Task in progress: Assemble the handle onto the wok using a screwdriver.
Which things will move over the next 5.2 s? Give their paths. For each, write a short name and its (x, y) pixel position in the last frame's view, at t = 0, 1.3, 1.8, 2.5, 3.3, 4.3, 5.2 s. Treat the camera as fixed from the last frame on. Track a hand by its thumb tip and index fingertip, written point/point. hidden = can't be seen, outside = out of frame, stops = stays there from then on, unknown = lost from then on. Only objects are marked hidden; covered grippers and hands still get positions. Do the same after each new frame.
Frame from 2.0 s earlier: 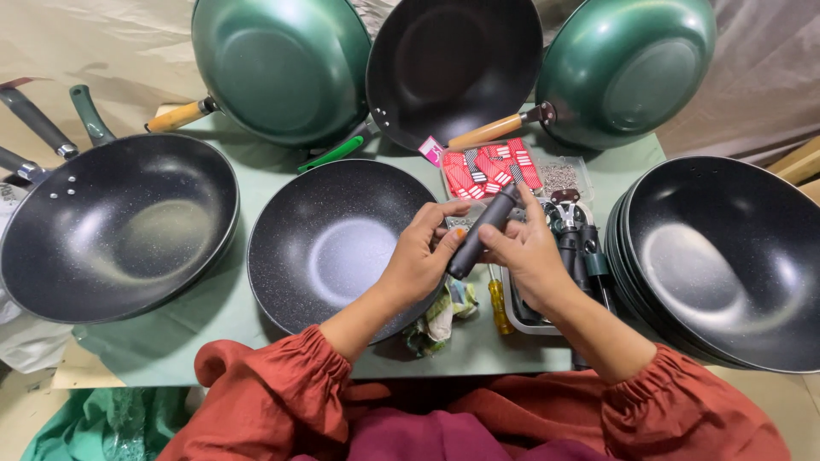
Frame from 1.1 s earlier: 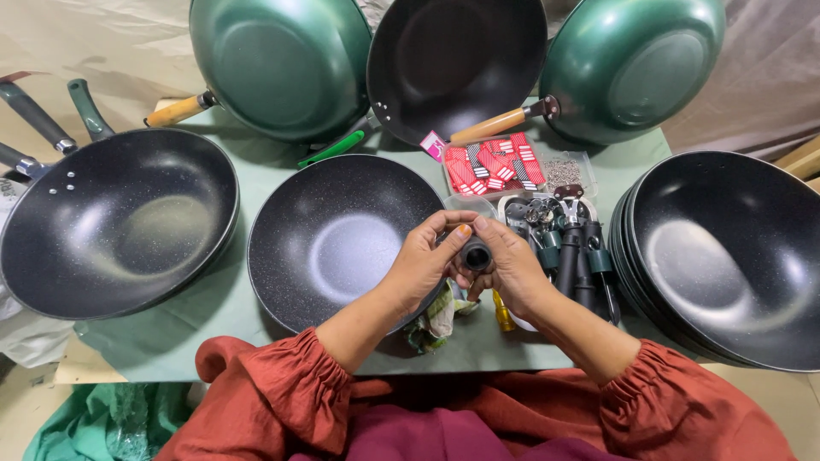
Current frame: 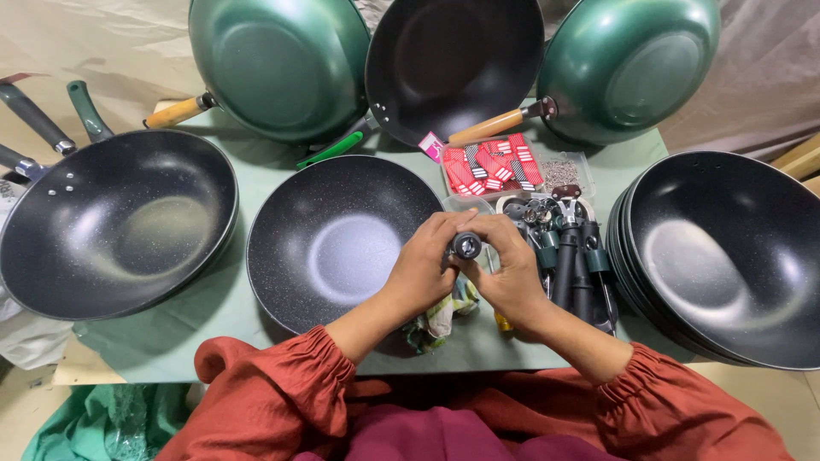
black cylindrical handle grip: (465, 247) (512, 229) (517, 228) (512, 236) (511, 242) stops
left hand: (453, 261)/(475, 214) (466, 255)/(470, 231) (466, 251)/(464, 233) (464, 252)/(464, 233) (464, 257)/(466, 236) (466, 258)/(467, 232) (471, 257)/(468, 239)
right hand: (455, 254)/(462, 228) (519, 239)/(500, 217) (525, 239)/(507, 220) (525, 239)/(499, 229) (513, 254)/(498, 235) (504, 257)/(490, 237) (505, 257)/(493, 236)

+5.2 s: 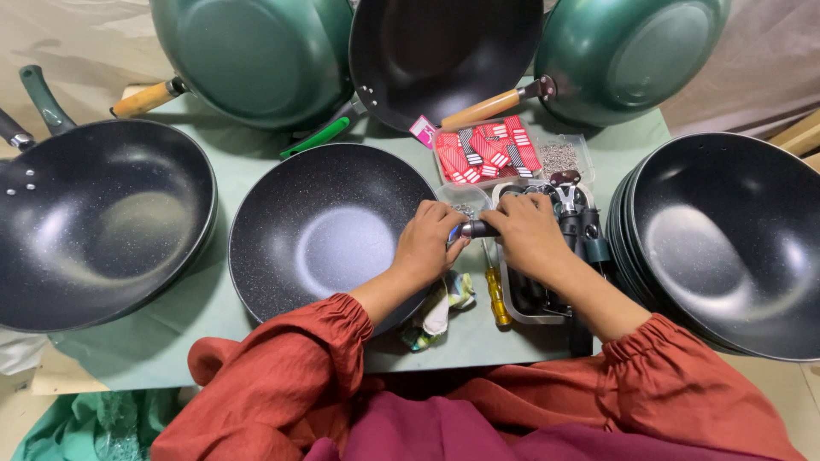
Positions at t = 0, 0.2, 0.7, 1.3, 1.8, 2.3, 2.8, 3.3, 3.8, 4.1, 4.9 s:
left hand: (467, 241)/(464, 223) (468, 243)/(462, 222) (466, 245)/(463, 217) (428, 216)/(454, 203) (462, 242)/(463, 222) (463, 243)/(463, 222) (469, 241)/(464, 221) (463, 242)/(461, 221) (466, 242)/(464, 222) stops

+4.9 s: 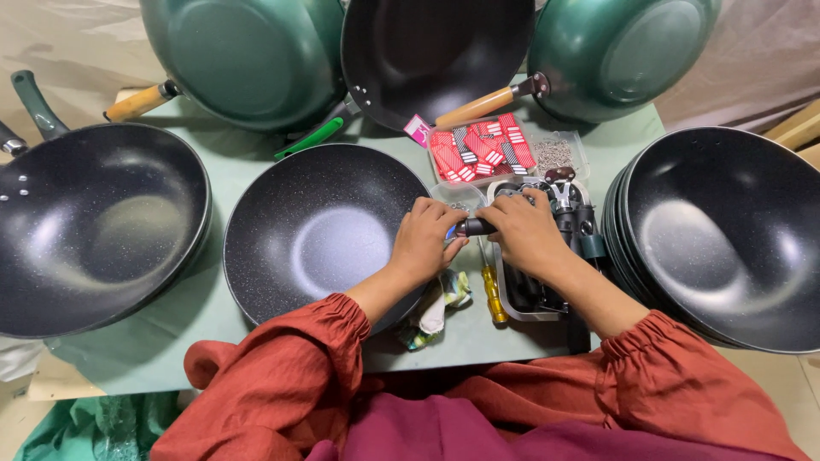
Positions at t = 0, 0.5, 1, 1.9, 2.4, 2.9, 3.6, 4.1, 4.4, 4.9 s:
green end cap with long eye bolt: hidden hidden (541, 236) (544, 227) (545, 223) (544, 228) (562, 240) (511, 249) (492, 269) (450, 226)
left hand: (464, 241)/(464, 217) (465, 239)/(464, 217) (462, 233)/(457, 210) (462, 233)/(459, 210) (463, 232)/(459, 211) (462, 232)/(458, 211) (462, 233)/(459, 209) (520, 251)/(512, 224) (490, 260)/(496, 253) (436, 209)/(443, 207)
right hand: (490, 238)/(483, 216) (522, 196)/(517, 183) (563, 217)/(549, 209) (533, 234)/(529, 228) (547, 224)/(543, 211) (557, 206)/(555, 196) (588, 184)/(586, 174) (521, 198)/(520, 179) (495, 212)/(497, 195) (468, 234)/(456, 222)

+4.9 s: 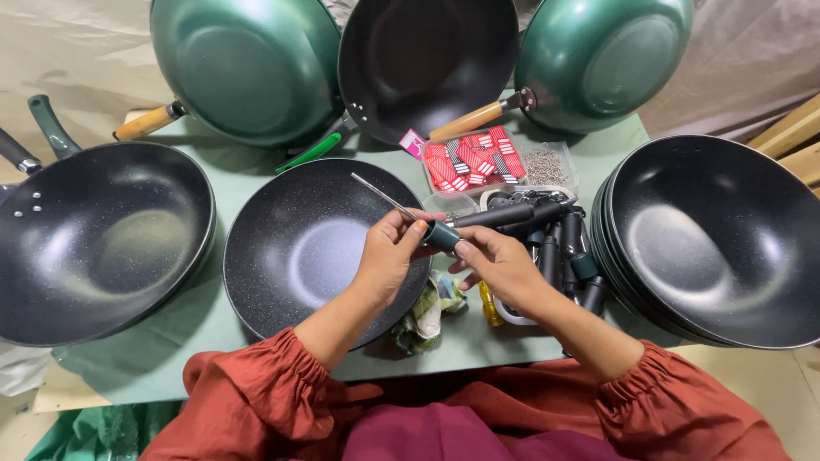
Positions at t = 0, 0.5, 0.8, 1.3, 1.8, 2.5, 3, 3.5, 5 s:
green end cap with long eye bolt: (441, 236) (464, 222) (476, 210) (511, 198) (574, 180) (628, 200) (570, 209) (550, 215) (546, 218)
left hand: (427, 220)/(434, 218) (409, 194)/(421, 195) (402, 193)/(409, 186) (444, 204)/(453, 197) (461, 219)/(465, 197) (461, 246)/(463, 217) stops
right hand: (459, 243)/(447, 233) (487, 223)/(482, 216) (497, 208)/(492, 201) (541, 182)/(539, 179) (609, 158)/(614, 157) (663, 184)/(660, 177) (595, 192)/(592, 186) (567, 200)/(561, 194) (544, 234)/(541, 204)

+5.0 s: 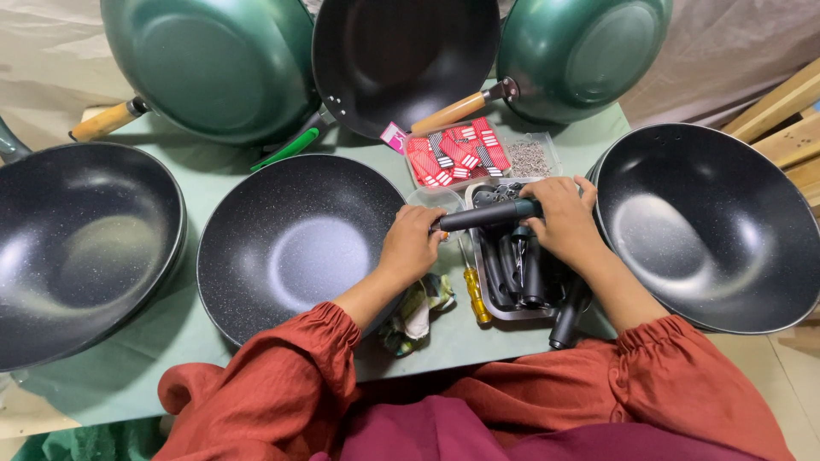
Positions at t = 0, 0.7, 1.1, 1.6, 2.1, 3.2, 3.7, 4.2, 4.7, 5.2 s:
right hand: (528, 223)/(524, 194) (521, 228)/(520, 191) (520, 218)/(522, 194) (523, 227)/(523, 197) (531, 229)/(530, 185) (548, 202)/(547, 200) (553, 200)/(541, 195) stops

